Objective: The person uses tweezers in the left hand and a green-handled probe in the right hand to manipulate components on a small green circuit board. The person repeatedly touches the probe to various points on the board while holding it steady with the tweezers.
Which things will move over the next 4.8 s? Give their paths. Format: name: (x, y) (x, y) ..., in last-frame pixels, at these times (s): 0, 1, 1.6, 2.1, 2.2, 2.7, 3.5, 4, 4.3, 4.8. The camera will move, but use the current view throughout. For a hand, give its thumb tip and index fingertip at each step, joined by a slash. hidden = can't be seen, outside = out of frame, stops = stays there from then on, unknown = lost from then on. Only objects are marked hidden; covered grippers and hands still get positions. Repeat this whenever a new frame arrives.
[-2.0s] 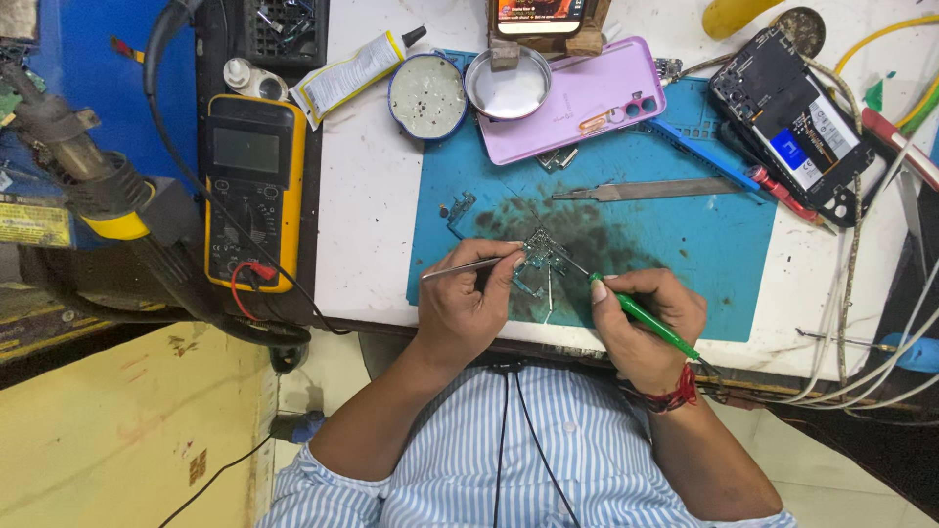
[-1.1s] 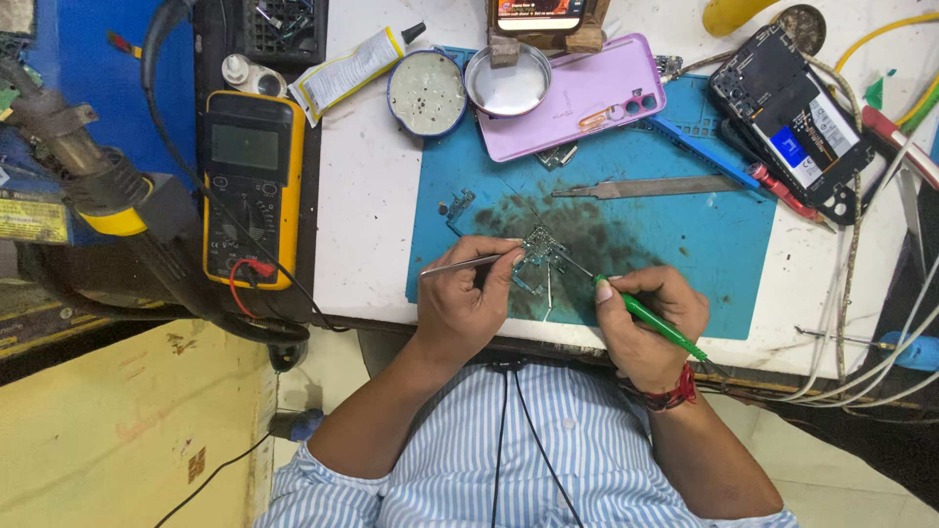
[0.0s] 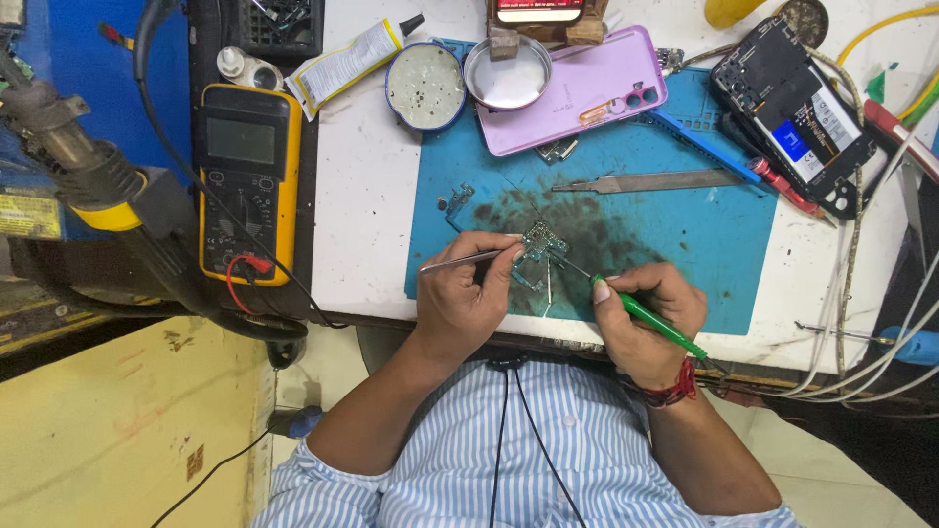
right hand: (602, 283)/(618, 286) (604, 283)/(618, 285) (598, 289)/(613, 292) (601, 285)/(615, 289) (597, 289)/(610, 292) (597, 287)/(609, 290) (594, 285)/(608, 291) (592, 287)/(604, 290) stops

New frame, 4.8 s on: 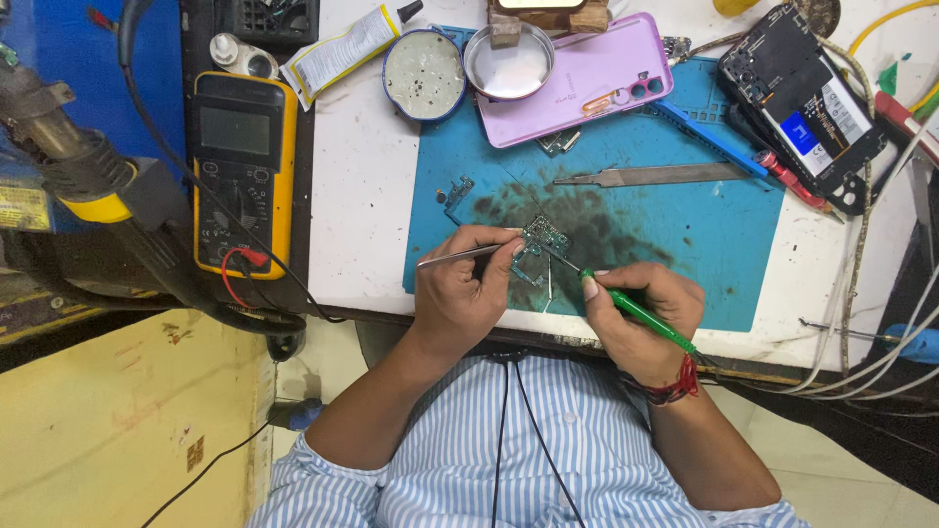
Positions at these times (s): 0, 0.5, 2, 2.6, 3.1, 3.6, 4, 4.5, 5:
metal tweezers: (467, 254) (467, 253) (349, 293) (433, 251) (481, 318) (471, 293) stops
green-handled probe: (619, 299) (618, 300) (544, 252) (621, 267) (626, 306) (621, 304) stops
small green circuit board: (540, 239) (541, 238) (507, 230) (533, 233) stops
left hand: (518, 242)/(509, 235) (519, 244)/(510, 234) (381, 277)/(368, 262) (486, 243)/(482, 234) (524, 283)/(513, 278) (514, 268)/(503, 261) stops
right hand: (591, 280)/(602, 279) (591, 280)/(602, 279) (526, 282)/(516, 243) (613, 286)/(634, 241) (600, 286)/(615, 282) (592, 287)/(608, 282) stops

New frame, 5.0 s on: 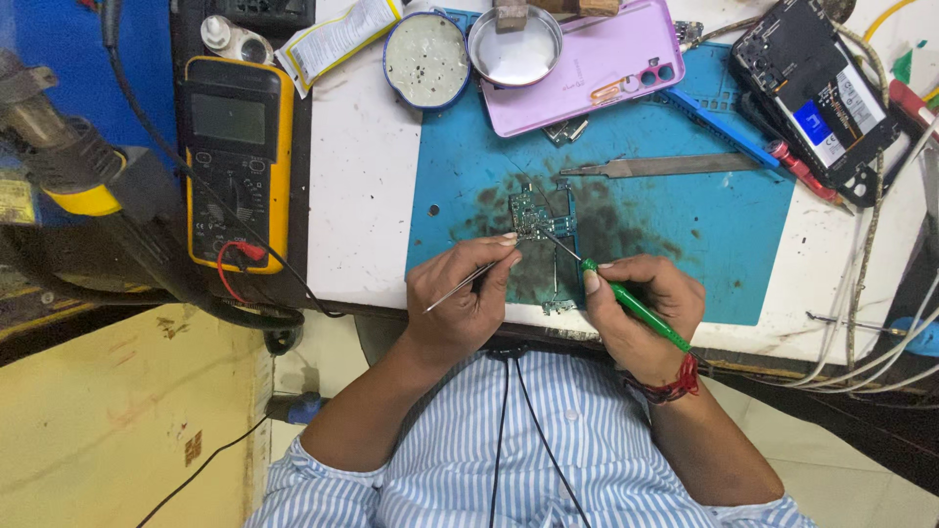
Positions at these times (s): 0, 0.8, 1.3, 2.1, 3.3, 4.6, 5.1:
metal tweezers: (469, 279) (469, 282) (470, 279) (469, 273) (465, 266) (465, 263) (438, 250)
green-handled probe: (621, 293) (621, 296) (622, 294) (618, 297) (616, 302) (603, 302) (626, 274)
left hand: (514, 255)/(505, 250) (516, 255)/(506, 250) (514, 253)/(504, 248) (513, 251)/(503, 246) (512, 247)/(500, 241) (513, 247)/(501, 238) (489, 244)/(479, 231)
right hand: (593, 275)/(607, 272) (593, 277)/(606, 274) (594, 276)/(607, 271) (591, 278)/(605, 277) (591, 283)/(600, 281) (573, 288)/(583, 283) (587, 271)/(610, 247)

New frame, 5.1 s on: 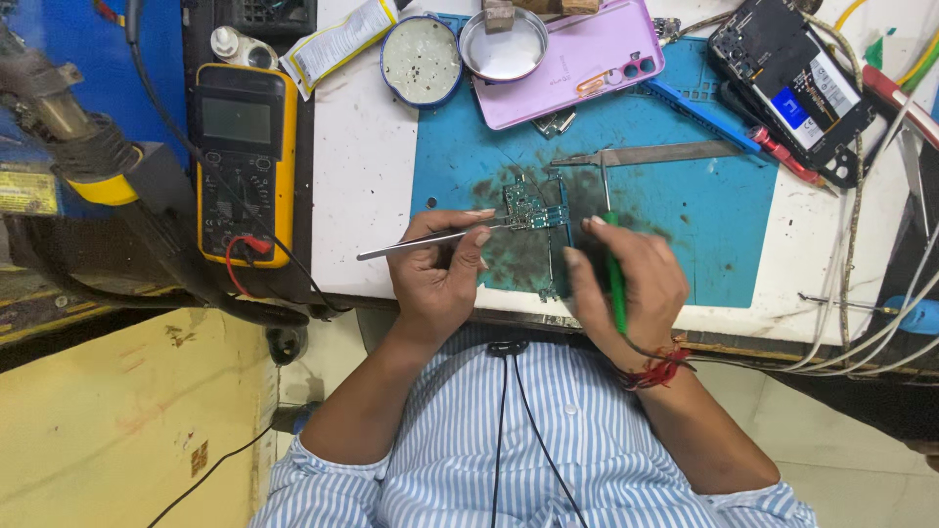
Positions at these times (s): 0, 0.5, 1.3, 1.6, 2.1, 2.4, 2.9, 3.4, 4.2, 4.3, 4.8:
metal tweezers: (434, 241) (443, 246) (452, 251) (449, 249) (455, 254) (467, 259) stops
green-handled probe: (613, 257) (649, 246) (704, 239) (715, 236) (649, 289) (610, 318) (606, 317) stops
small green circuit board: (533, 210) (531, 231) stops
left hand: (483, 233)/(473, 222) (495, 241)/(490, 227) (500, 244)/(495, 236) (500, 242)/(494, 234) (504, 244)/(496, 233) (514, 254)/(503, 246) stops
right hand: (577, 256)/(597, 231) (629, 230)/(634, 202) (688, 214)/(692, 210) (701, 211)/(703, 209) (635, 266)/(641, 252) (591, 297)/(609, 298) (585, 298)/(603, 299) (583, 297)/(602, 301) stops

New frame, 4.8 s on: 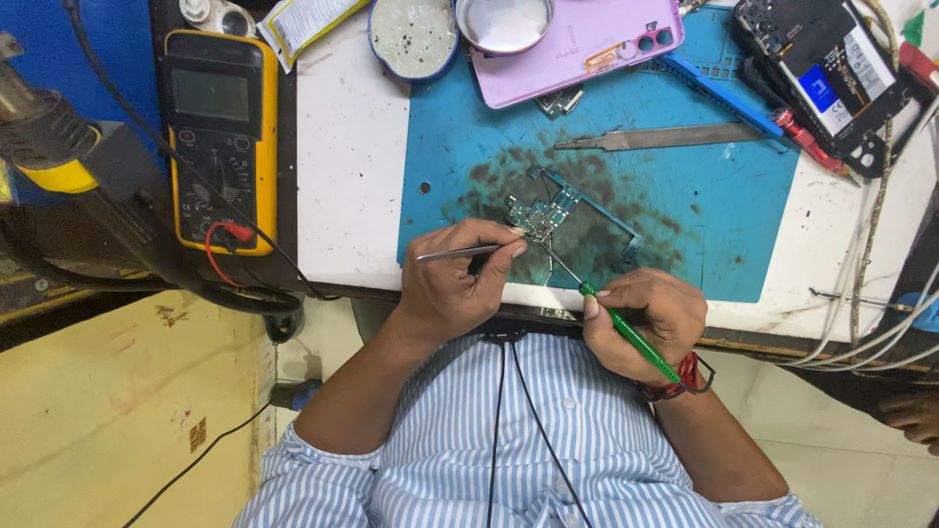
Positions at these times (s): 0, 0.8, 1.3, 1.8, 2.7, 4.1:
metal tweezers: (468, 251) (438, 228) (408, 238) (386, 245) (456, 251) (466, 249)
green-handled probe: (613, 317) (623, 224) (575, 246) (580, 250) (626, 242) (638, 260)
small green circuit board: (540, 214) (541, 212) (524, 239) (538, 239) (527, 211) (528, 215)
left hand: (520, 243)/(510, 237) (490, 227)/(482, 214) (451, 226)/(443, 213) (417, 234)/(413, 220) (516, 242)/(506, 227) (521, 235)/(511, 221)
right hand: (593, 298)/(610, 302) (559, 256)/(612, 189) (559, 271)/(548, 217) (528, 278)/(562, 220) (624, 262)/(628, 207) (602, 238)/(616, 239)

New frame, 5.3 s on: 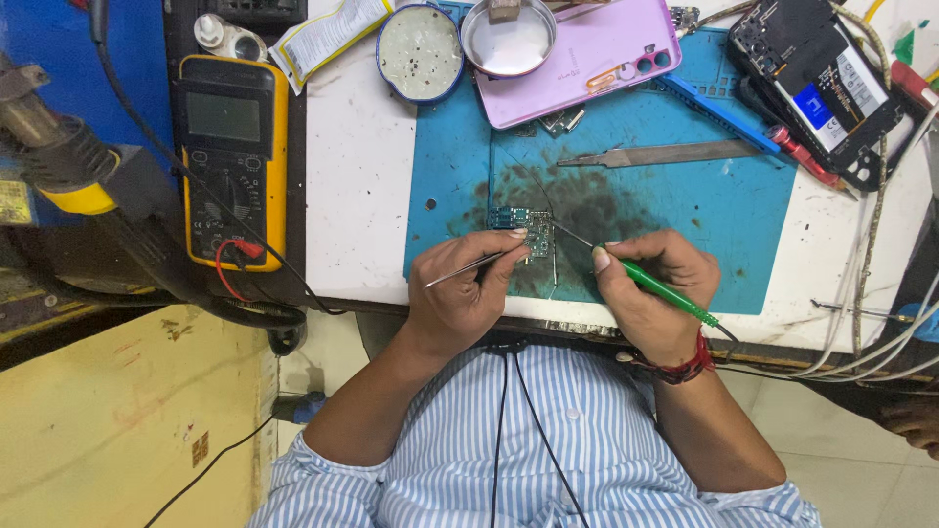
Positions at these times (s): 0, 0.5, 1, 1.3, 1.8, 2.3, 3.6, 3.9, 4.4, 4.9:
metal tweezers: (472, 265) (473, 264) (473, 265) (522, 275) (678, 380) (852, 497) (466, 272) (465, 272) (465, 272) (450, 259)
green-handled probe: (638, 274) (639, 273) (638, 275) (644, 280) (653, 281) (647, 280) (639, 275) (643, 269) (640, 272) (659, 272)
left hand: (524, 252)/(516, 239) (523, 251)/(514, 239) (522, 251)/(513, 241) (588, 290)/(592, 265) (767, 500)/(777, 496) (729, 468)/(762, 461) (516, 250)/(515, 234) (514, 251)/(514, 235) (514, 251)/(513, 236) (500, 257)/(492, 223)
right hand: (602, 252)/(615, 255) (606, 251)/(618, 254) (606, 255)/(618, 257) (612, 256)/(626, 255) (623, 258)/(635, 257) (618, 257)/(629, 255) (604, 250)/(619, 253) (609, 248)/(620, 250) (604, 252)/(616, 254) (626, 244)/(629, 227)

